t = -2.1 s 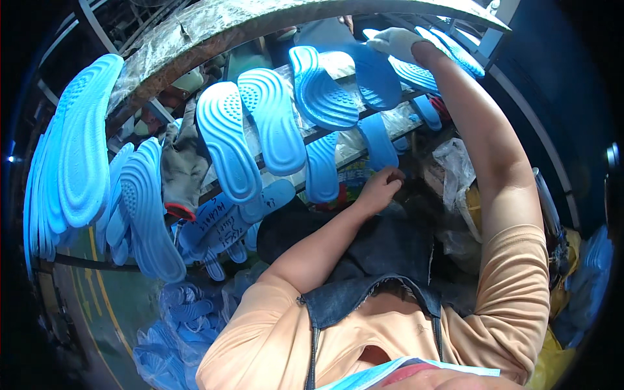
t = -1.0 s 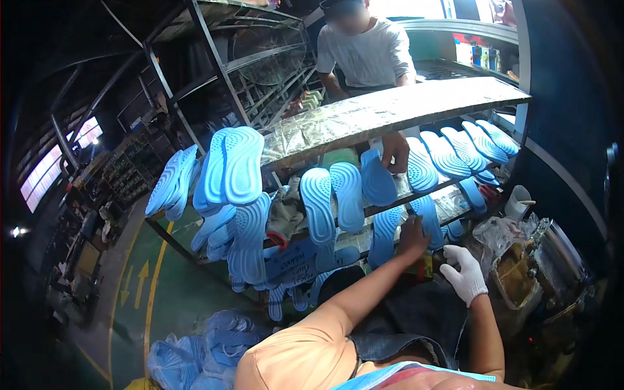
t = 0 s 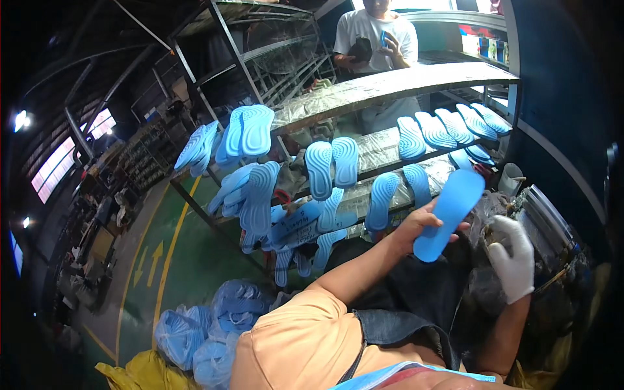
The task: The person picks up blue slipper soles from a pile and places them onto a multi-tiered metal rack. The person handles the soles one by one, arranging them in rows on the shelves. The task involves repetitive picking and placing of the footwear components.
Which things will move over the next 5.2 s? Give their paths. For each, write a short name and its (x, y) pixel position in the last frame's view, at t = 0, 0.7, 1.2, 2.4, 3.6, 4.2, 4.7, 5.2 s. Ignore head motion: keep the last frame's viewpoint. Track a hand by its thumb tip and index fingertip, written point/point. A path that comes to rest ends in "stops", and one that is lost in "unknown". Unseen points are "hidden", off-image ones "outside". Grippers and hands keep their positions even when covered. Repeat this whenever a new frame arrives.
blue slipper sole: (449, 214) (517, 251) (539, 233) (388, 145) (380, 145) stops
blue slipper sole: (381, 202) (381, 202) (381, 202) (382, 193) (502, 256) (527, 232) (540, 115) (483, 59)
left hand: (441, 225)/(456, 193) (507, 251)/(518, 252) (414, 214)/(410, 203) (393, 211)/(382, 195) (503, 240)/(521, 255) (439, 217)/(434, 207) (436, 206)/(421, 188) (435, 209)/(421, 188)
right hand: (496, 248)/(499, 221) (579, 186)/(579, 168) (553, 202)/(551, 203) (393, 133)/(395, 130) (568, 175)/(566, 162) (548, 205)/(546, 205) (560, 105)/(559, 106) (499, 51)/(507, 65)

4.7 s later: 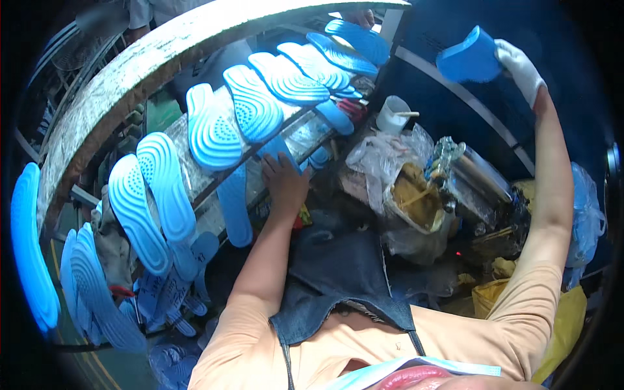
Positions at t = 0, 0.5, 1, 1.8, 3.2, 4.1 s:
blue slipper sole: (470, 58) outside outside hidden outside outside
blue slipper sole: (278, 153) (278, 153) (283, 157) (468, 269) (464, 83) outside
left hand: (307, 169)/(279, 153) (308, 174)/(280, 155) (305, 175)/(281, 155) (420, 259)/(440, 210) (254, 194)/(227, 185) (258, 195)/(229, 184)
right hand: (493, 52)/(485, 49) outside outside (524, 142)/(522, 118) (487, 74)/(477, 71) outside

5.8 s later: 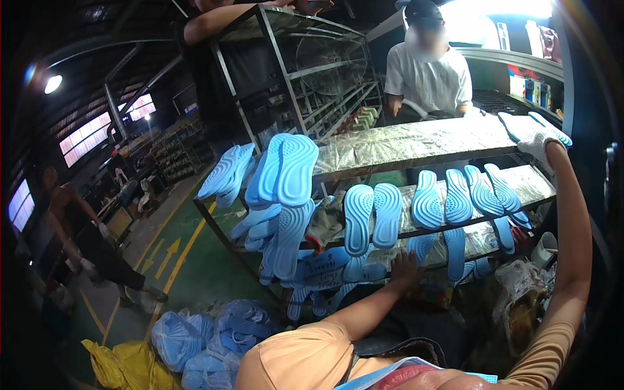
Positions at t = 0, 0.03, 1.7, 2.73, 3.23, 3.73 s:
blue slipper sole: (522, 130) (522, 130) (532, 127) (545, 129) stops
blue slipper sole: (419, 249) (419, 249) (419, 249) (419, 249) (439, 268) (500, 336)
left hand: (423, 269)/(410, 252) (423, 268)/(410, 251) (418, 270)/(408, 251) (418, 264)/(414, 251) (435, 268)/(437, 260) (495, 312)/(522, 297)
right hand: (518, 140)/(527, 136) (518, 140)/(527, 136) (546, 146)/(557, 139) unknown

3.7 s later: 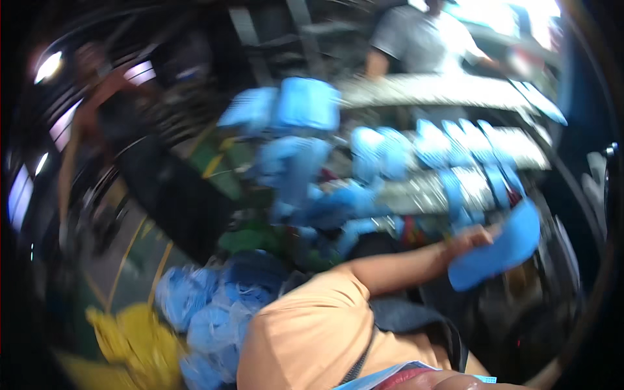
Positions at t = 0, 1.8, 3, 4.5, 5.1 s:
blue slipper sole: (499, 249) (556, 133) (489, 89) hidden hidden
blue slipper sole: (453, 198) (453, 198) (453, 198) (519, 278) (544, 261)
left hand: (488, 241)/(510, 232) (438, 244)/(444, 247) (433, 249)/(440, 250) (517, 275)/(529, 273) (454, 259)/(459, 263)
right hand: (585, 178)/(589, 160) (573, 115)/(568, 118) (501, 99)/(511, 93) (582, 223)/(591, 209) (561, 243)/(560, 239)

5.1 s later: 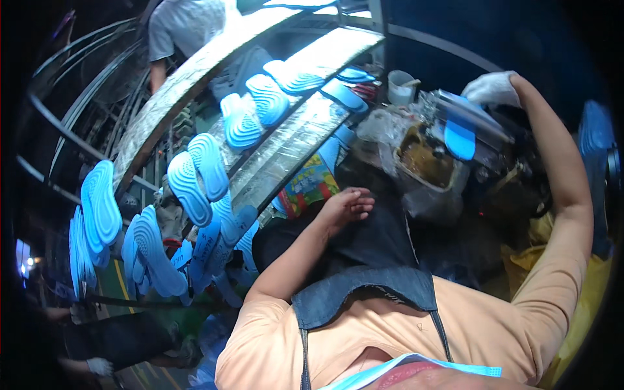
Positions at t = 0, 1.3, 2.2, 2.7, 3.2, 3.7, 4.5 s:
blue slipper sole: (460, 135) (278, 21) (283, 8) hidden hidden hidden hidden
left hand: (358, 193)/(366, 191) (351, 193)/(359, 186) (331, 211)/(332, 216) (334, 209)/(338, 208) (347, 221)/(359, 222) (365, 252)/(371, 233) (380, 268)/(395, 259)
right hand: (471, 107)/(464, 102) (279, 3)/outside (336, 155)/(321, 154) (318, 161)/(297, 168) (292, 162)/(263, 176) (303, 172)/(272, 183) (372, 146)/(340, 154)

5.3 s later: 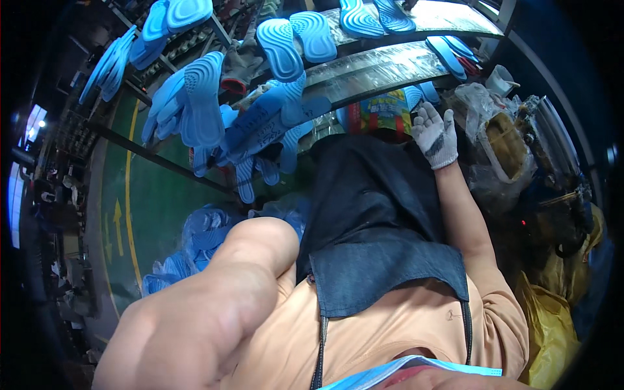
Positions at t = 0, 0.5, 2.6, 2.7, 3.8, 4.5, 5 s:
right hand: (450, 111)/(428, 105) (450, 111)/(428, 106) (430, 102)/(409, 100) (430, 102)/(408, 99) (434, 104)/(407, 98) (447, 101)/(416, 99) (437, 97)/(407, 96)

